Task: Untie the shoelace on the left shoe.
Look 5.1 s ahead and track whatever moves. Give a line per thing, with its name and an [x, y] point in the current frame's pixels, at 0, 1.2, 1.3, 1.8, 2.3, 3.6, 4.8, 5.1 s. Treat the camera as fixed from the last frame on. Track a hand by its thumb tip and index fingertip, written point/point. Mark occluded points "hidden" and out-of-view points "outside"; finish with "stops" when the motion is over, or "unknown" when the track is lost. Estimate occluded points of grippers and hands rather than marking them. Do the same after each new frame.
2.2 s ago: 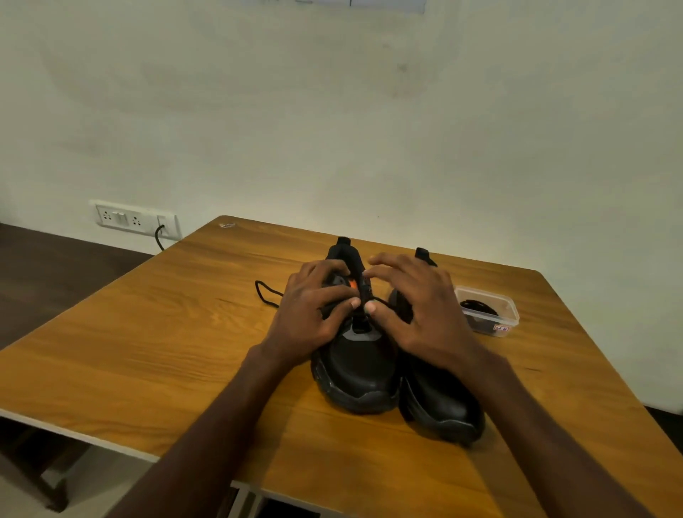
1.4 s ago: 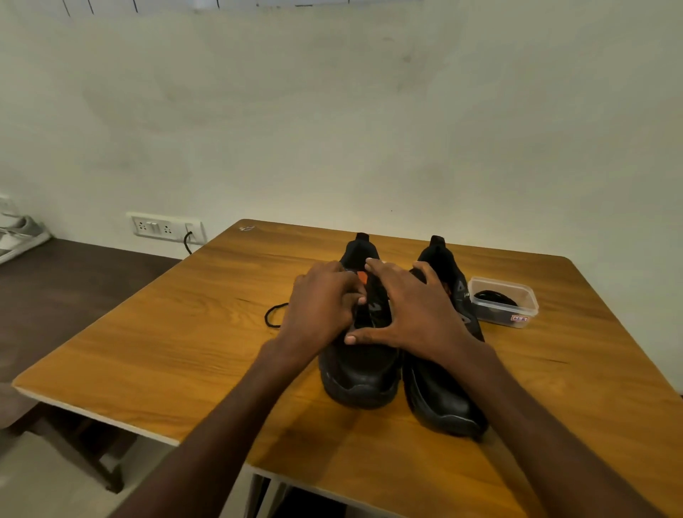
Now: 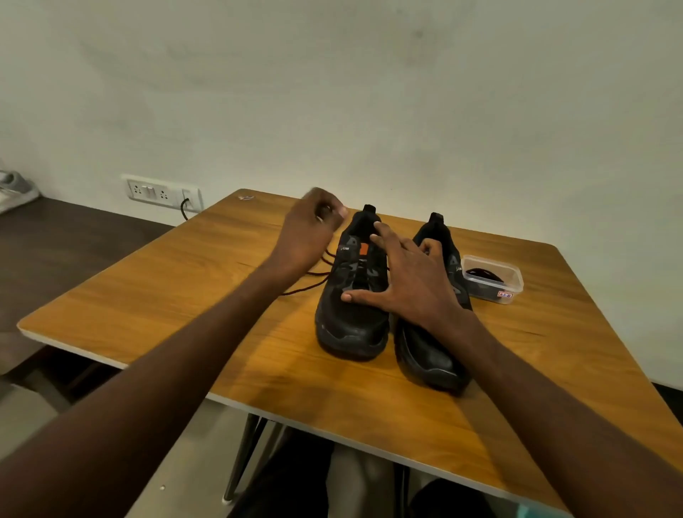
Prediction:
black shoelace: [318, 273] [347, 257] [323, 271] [351, 265] [306, 277] [262, 278] [259, 274] [257, 274]
left hand: [343, 209]/[342, 214] [341, 250]/[340, 249] [330, 225]/[332, 228] [350, 259]/[349, 259] [304, 237]/[307, 243] [336, 242]/[346, 232] stops
right hand: [343, 292]/[377, 220] [344, 290]/[373, 228] [345, 291]/[374, 229] [344, 292]/[374, 222] [347, 291]/[371, 228] [347, 260]/[347, 264] [407, 239]/[400, 222] [386, 239]/[380, 235]

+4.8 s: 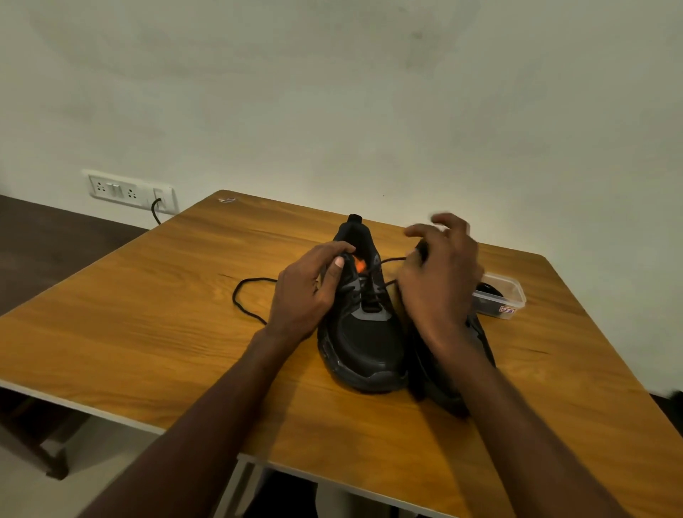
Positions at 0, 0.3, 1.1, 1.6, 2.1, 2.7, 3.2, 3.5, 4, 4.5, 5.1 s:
black shoelace: [248, 293] [245, 292] [245, 294] [246, 293] [246, 294] [250, 294] [250, 296] [249, 295] [251, 297] [311, 298] [301, 306]
left hand: [339, 258]/[349, 245] [336, 257]/[348, 243] [339, 257]/[348, 243] [343, 261]/[347, 246] [359, 284]/[364, 269] [364, 269]/[369, 277] [367, 263]/[374, 271] [367, 282]/[364, 283] [370, 284]/[368, 280] [359, 222]/[358, 228] [289, 205]/[297, 206]
right hand: [413, 253]/[405, 234] [390, 252]/[384, 247] [378, 271]/[366, 251] [442, 227]/[434, 225] [365, 331]/[367, 256] [366, 339]/[371, 259] [362, 338]/[377, 253] [362, 338]/[375, 258] stops

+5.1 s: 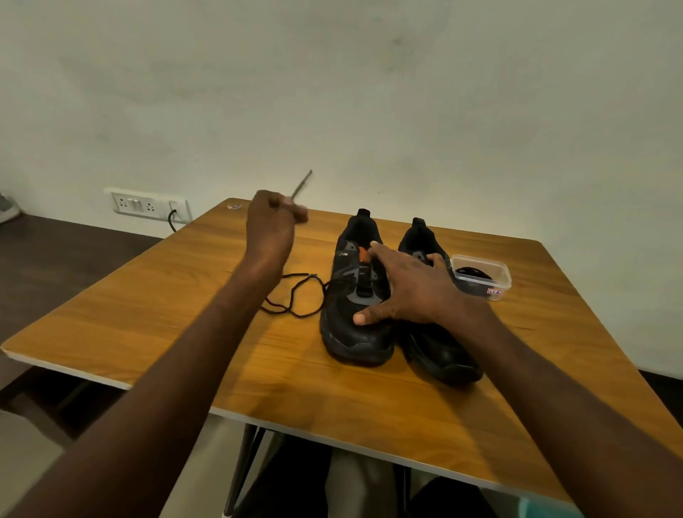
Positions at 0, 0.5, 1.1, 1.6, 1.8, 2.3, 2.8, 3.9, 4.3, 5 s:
black shoelace: [297, 293] [256, 287] [254, 288] [256, 287] [257, 288] [273, 280] [277, 283] [278, 284] [275, 281] [283, 283]
black shoe with orange tag: [357, 297] [355, 300] [359, 292] [362, 294] [363, 295] [365, 295] [365, 295] [365, 296] [367, 295] [374, 297]
left hand: [283, 205]/[291, 206] [347, 246]/[359, 240] [337, 244]/[350, 238] [340, 245]/[352, 240] [341, 246]/[353, 239] [341, 246]/[353, 240] [337, 246]/[351, 240] [339, 246]/[352, 240] [347, 251]/[355, 241] [375, 281]/[378, 278]
right hand: [352, 316]/[367, 251] [351, 310]/[358, 266] [376, 264]/[373, 250] [387, 254]/[385, 227] [379, 262]/[371, 255] [375, 266]/[366, 260] [374, 264]/[366, 259] [368, 265]/[363, 259] [415, 238]/[405, 228] [372, 313]/[369, 263]

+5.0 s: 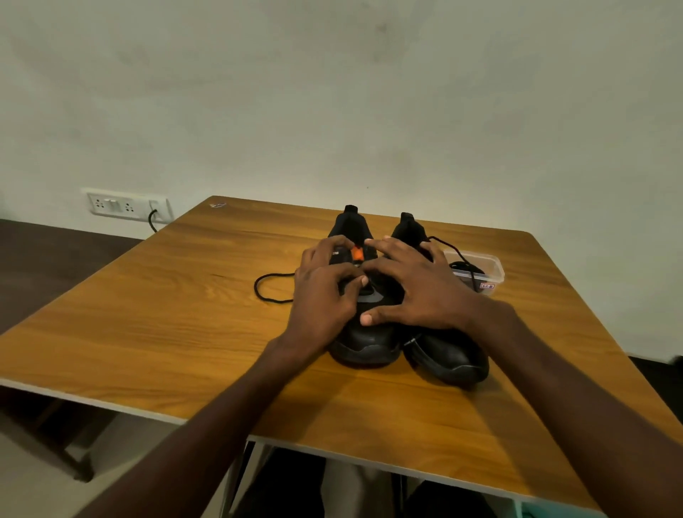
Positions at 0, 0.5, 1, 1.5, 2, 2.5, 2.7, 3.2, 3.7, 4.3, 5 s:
black shoelace: [267, 286] [270, 290] [270, 288] [266, 287] [265, 286] [319, 285] [265, 289] [317, 293] [262, 285] [261, 286] [248, 291]
left hand: [365, 280]/[367, 277] [369, 283]/[371, 275] [365, 274]/[363, 269] [361, 267]/[359, 264] [357, 268]/[356, 265] [343, 208]/[347, 219] [368, 281]/[364, 270] [341, 222]/[352, 237] [354, 275]/[357, 270] [363, 278]/[359, 274] [316, 267]/[314, 245]

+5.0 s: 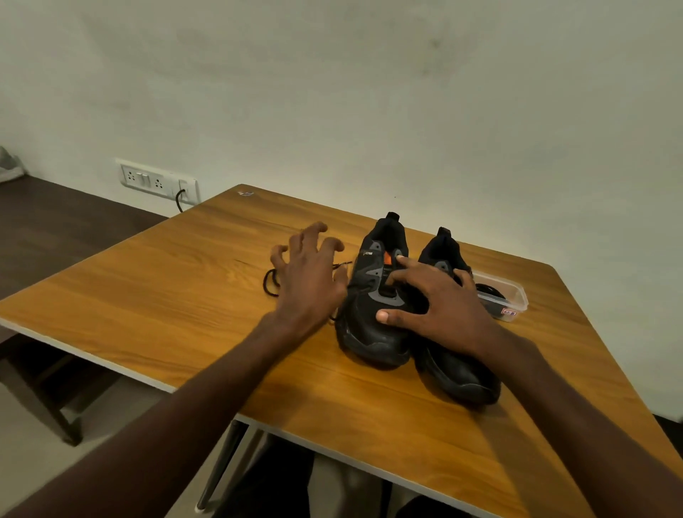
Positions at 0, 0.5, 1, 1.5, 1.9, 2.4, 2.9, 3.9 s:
left hand: [341, 267]/[342, 245] [369, 249]/[377, 239] [376, 254]/[380, 238] [380, 261]/[381, 241] [377, 258]/[378, 241] [363, 249]/[377, 245] [364, 248]/[375, 248] [390, 267]/[392, 243]
right hand: [379, 310]/[385, 276] [388, 276]/[385, 270] [385, 279]/[381, 270] [430, 269]/[436, 245] [439, 257]/[441, 247] [449, 253]/[444, 240] [452, 255]/[451, 242] [464, 299]/[458, 284]

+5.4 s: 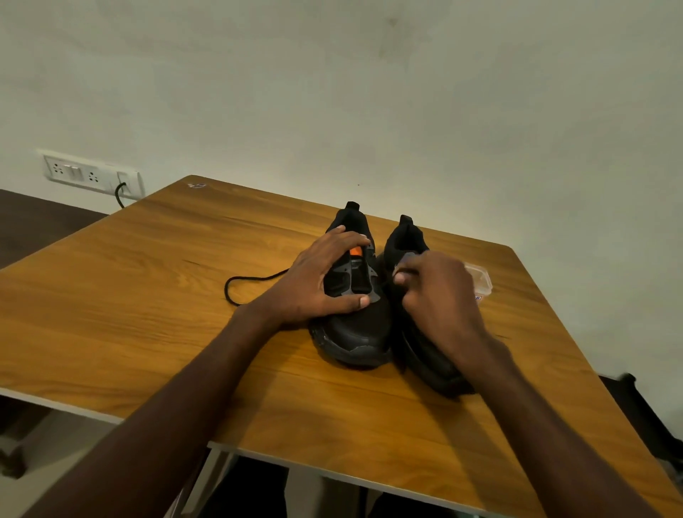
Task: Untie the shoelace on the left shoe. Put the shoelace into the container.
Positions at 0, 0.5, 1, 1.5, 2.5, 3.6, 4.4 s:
black shoelace: [243, 284] [372, 285] [442, 279] [387, 275] [454, 243] [463, 304] outside
black shoe with orange tag: [352, 293] [349, 291] [352, 291] [352, 291] [353, 293] [335, 272] [335, 272]
left hand: [369, 300]/[367, 240] [366, 299]/[358, 227] [368, 299]/[357, 226] [366, 298]/[353, 224] [366, 298]/[354, 227] [470, 321]/[474, 276] outside
right hand: [407, 279]/[392, 268] [373, 292]/[369, 268] [467, 229]/[463, 215] [388, 281]/[384, 279] [481, 236]/[461, 237] [473, 336]/[459, 314] outside

